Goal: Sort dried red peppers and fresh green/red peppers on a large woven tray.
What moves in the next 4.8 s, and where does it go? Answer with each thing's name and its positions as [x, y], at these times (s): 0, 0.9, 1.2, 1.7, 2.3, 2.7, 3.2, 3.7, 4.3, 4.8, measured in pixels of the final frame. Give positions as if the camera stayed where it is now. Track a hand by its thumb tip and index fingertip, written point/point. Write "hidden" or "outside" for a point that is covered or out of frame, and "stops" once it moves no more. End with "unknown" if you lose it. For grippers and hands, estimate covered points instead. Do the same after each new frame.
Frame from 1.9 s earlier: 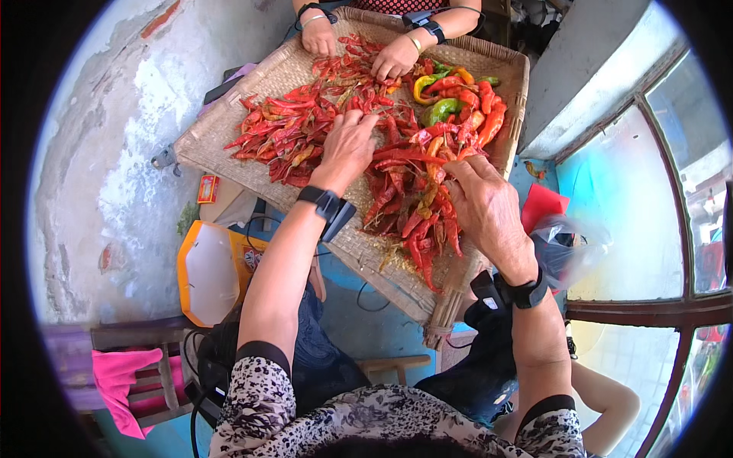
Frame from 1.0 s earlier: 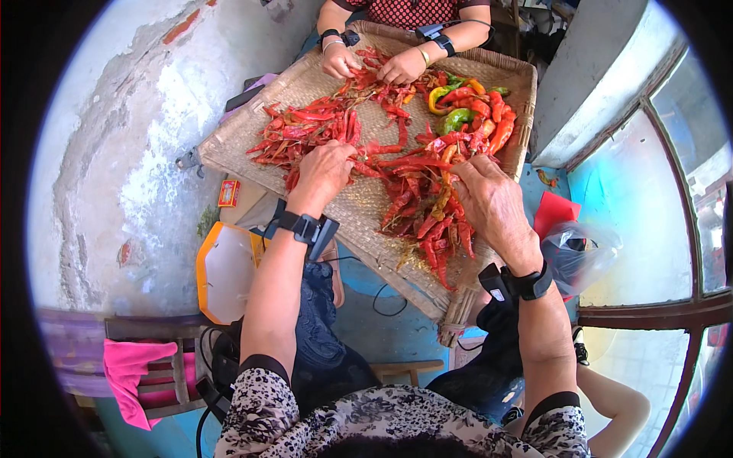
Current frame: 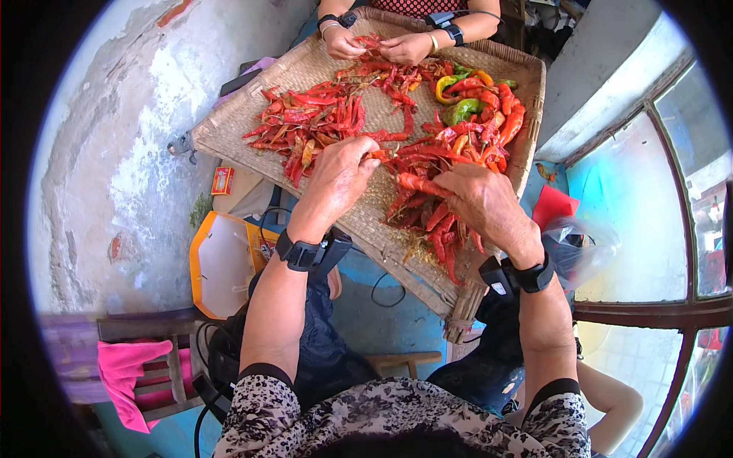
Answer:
long orange-red pepper: [424, 184] [445, 167] [488, 157] hidden hidden hidden hidden hidden hidden hidden
wrinkled dried red pepper: hidden hidden hidden [375, 145] [390, 157] [377, 150] [411, 152] [412, 151] [426, 166] hidden
small orange pepper: hidden hidden hidden hidden [416, 138] [400, 132] [433, 132] [471, 144] hidden hidden
plump red pepper: hidden hidden hidden hidden [430, 135] [467, 148] hidden hidden hidden hidden
left hand: [376, 161]/[375, 146] [411, 160]/[411, 151] [372, 154]/[384, 132] [359, 156]/[361, 143] [403, 167]/[399, 151] [389, 159]/[386, 145] [424, 158]/[421, 150] [430, 159]/[430, 153] [445, 173]/[444, 167] [427, 151]/[438, 168]
right hand: [452, 191]/[446, 181] [474, 162]/[474, 155] [481, 159]/[482, 139] [474, 153]/[473, 142] [436, 161]/[440, 127] [477, 145]/[473, 131] [427, 185]/[437, 159] [463, 153]/[463, 152] [448, 164]/[451, 163] [431, 179]/[432, 155]

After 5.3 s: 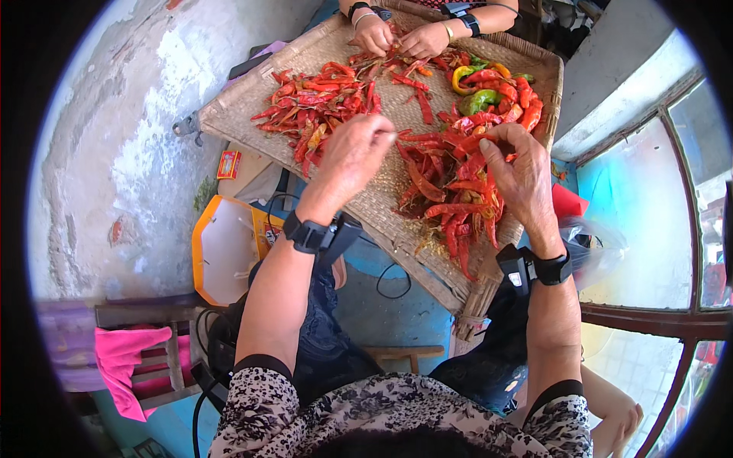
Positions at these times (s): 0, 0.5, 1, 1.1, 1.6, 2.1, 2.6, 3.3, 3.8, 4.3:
short dried red pepper: hidden hidden hidden hidden hidden hidden [387, 127] [411, 151] [437, 154] hidden
left hand: [394, 138]/[389, 128] [355, 135]/[353, 132] [365, 145]/[361, 139] [364, 139]/[357, 135] [447, 176]/[445, 172] [346, 163]/[356, 153] [383, 136]/[378, 125] [415, 164]/[421, 156] [440, 165]/[435, 166] [405, 213]/[408, 204]
right hand: [487, 146]/[491, 137] [492, 138]/[492, 124] [458, 148]/[459, 140] [458, 148]/[459, 139] [454, 143]/[455, 119] [498, 132]/[512, 102] [459, 150]/[459, 124] [470, 137]/[470, 133] [444, 165]/[447, 139] [491, 136]/[502, 113]

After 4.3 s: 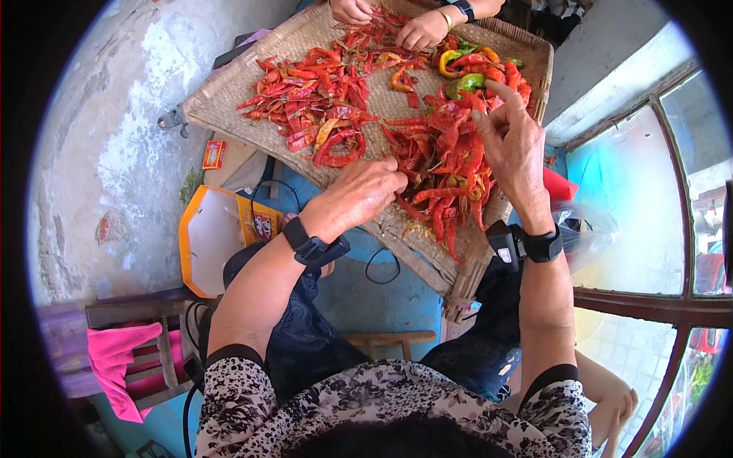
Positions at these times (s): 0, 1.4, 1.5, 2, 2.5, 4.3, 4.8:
dried yellow pepper: hidden [358, 130] [372, 142] [396, 160] [491, 118] [457, 173] [457, 173]
pointed red pepper: hidden [354, 92] [368, 92] [390, 102] [374, 95] [412, 131] hidden
left hand: [392, 196]/[394, 186] [368, 107]/[376, 91] [386, 118]/[394, 102] [414, 124]/[419, 115] [394, 110]/[393, 122] [419, 144]/[421, 158] [367, 140]/[364, 128]
right hand: [479, 115]/[490, 92] [432, 131]/[435, 121] [415, 131]/[420, 122] [406, 147]/[414, 132] [498, 113]/[497, 103] [470, 120]/[472, 92] [462, 144]/[447, 121]

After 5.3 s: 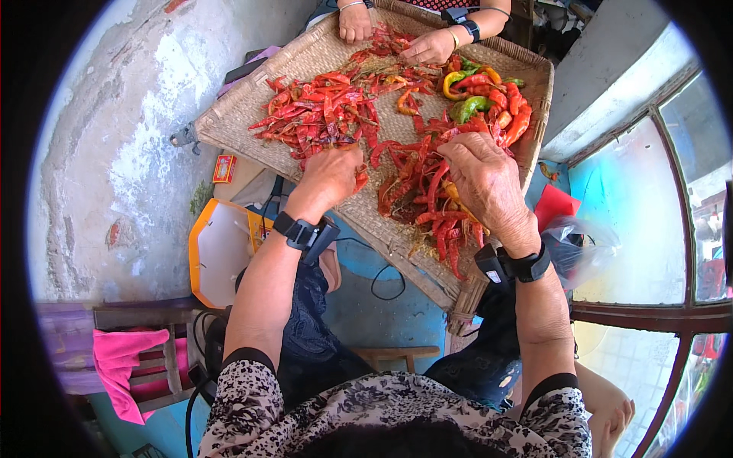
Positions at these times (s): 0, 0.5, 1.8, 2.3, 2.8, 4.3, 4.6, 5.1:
bunch of dried red peppers: hidden hidden [426, 160] [421, 134] [429, 152] hidden hidden hidden
left hand: [349, 178]/[351, 168] [363, 185]/[367, 173] [375, 135]/[372, 129] [400, 158]/[398, 148] [419, 178]/[419, 166] [369, 160]/[367, 143] [380, 152]/[371, 140] [330, 113]/[307, 104]
right hand: [457, 168]/[449, 149] [454, 172]/[444, 153] [446, 166]/[443, 151] [459, 142]/[462, 132] [457, 159]/[453, 147] [475, 183]/[471, 172] [476, 179]/[473, 169] [492, 184]/[497, 181]

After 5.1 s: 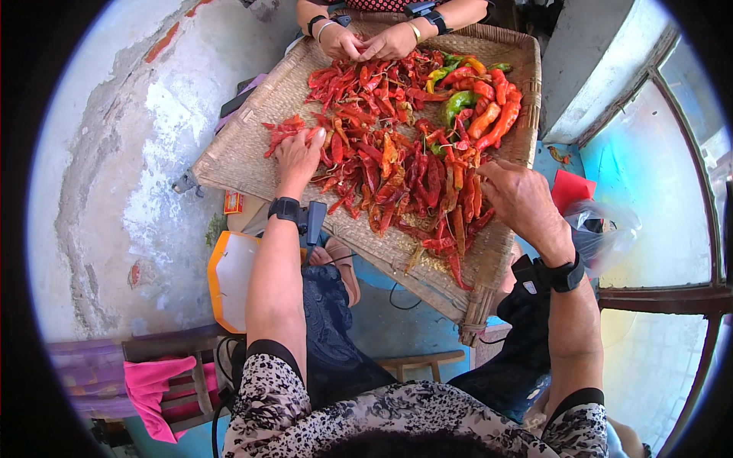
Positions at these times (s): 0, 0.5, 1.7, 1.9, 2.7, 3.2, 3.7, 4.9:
broad dried red pepper: hidden hidden [395, 134] [408, 141] [441, 156] hidden hidden hidden
bright red pepper: hidden hidden hidden hidden hidden [385, 155] [320, 114] hidden
left hand: [322, 135]/[301, 129] [428, 167]/[419, 151] [395, 147]/[400, 143] [406, 163]/[403, 168] [422, 170]/[421, 165] [368, 179]/[369, 162] [338, 130]/[340, 131] [397, 174]/[399, 159]
right hand: [489, 184]/[494, 180] [483, 192]/[481, 179] [441, 180]/[451, 167] [426, 175]/[439, 160] [474, 141]/[478, 152] [466, 151]/[461, 154] [463, 165]/[463, 168] [434, 178]/[433, 169]

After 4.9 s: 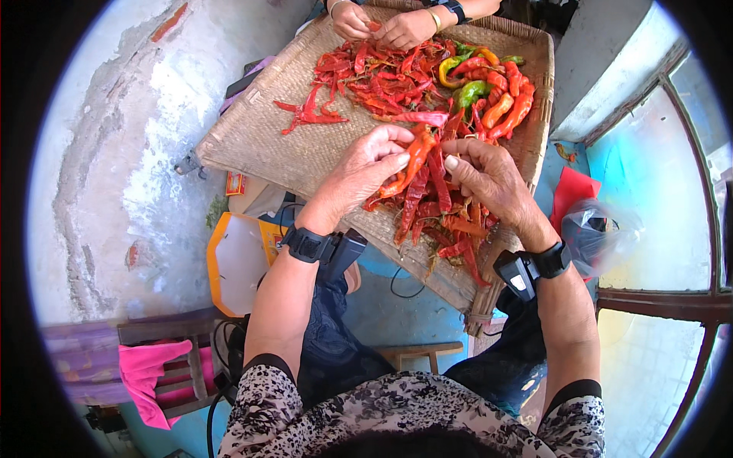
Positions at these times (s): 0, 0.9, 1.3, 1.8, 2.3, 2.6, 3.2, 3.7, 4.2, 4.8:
curved orange-red pepper: [410, 163] [318, 137] stops
thin orange-red pepper: hidden [400, 146] [396, 142] [406, 142] [359, 101] hidden hidden hidden hidden hidden
left hand: [409, 158]/[411, 143] [378, 154]/[377, 131] [384, 154]/[386, 137] [393, 154]/[386, 151] [361, 117]/[363, 109] [348, 136]/[353, 112] [387, 143]/[372, 143] [459, 173]/[445, 173] [337, 92]/[323, 88] [427, 142]/[401, 155]
right hand: [446, 164]/[445, 156] [471, 145]/[470, 157] [467, 147]/[466, 158] [459, 154]/[460, 163] [468, 157]/[469, 167] [470, 155]/[470, 165] [485, 164]/[483, 170] [455, 155]/[452, 148] [497, 146]/[494, 154] [493, 163]/[487, 165]

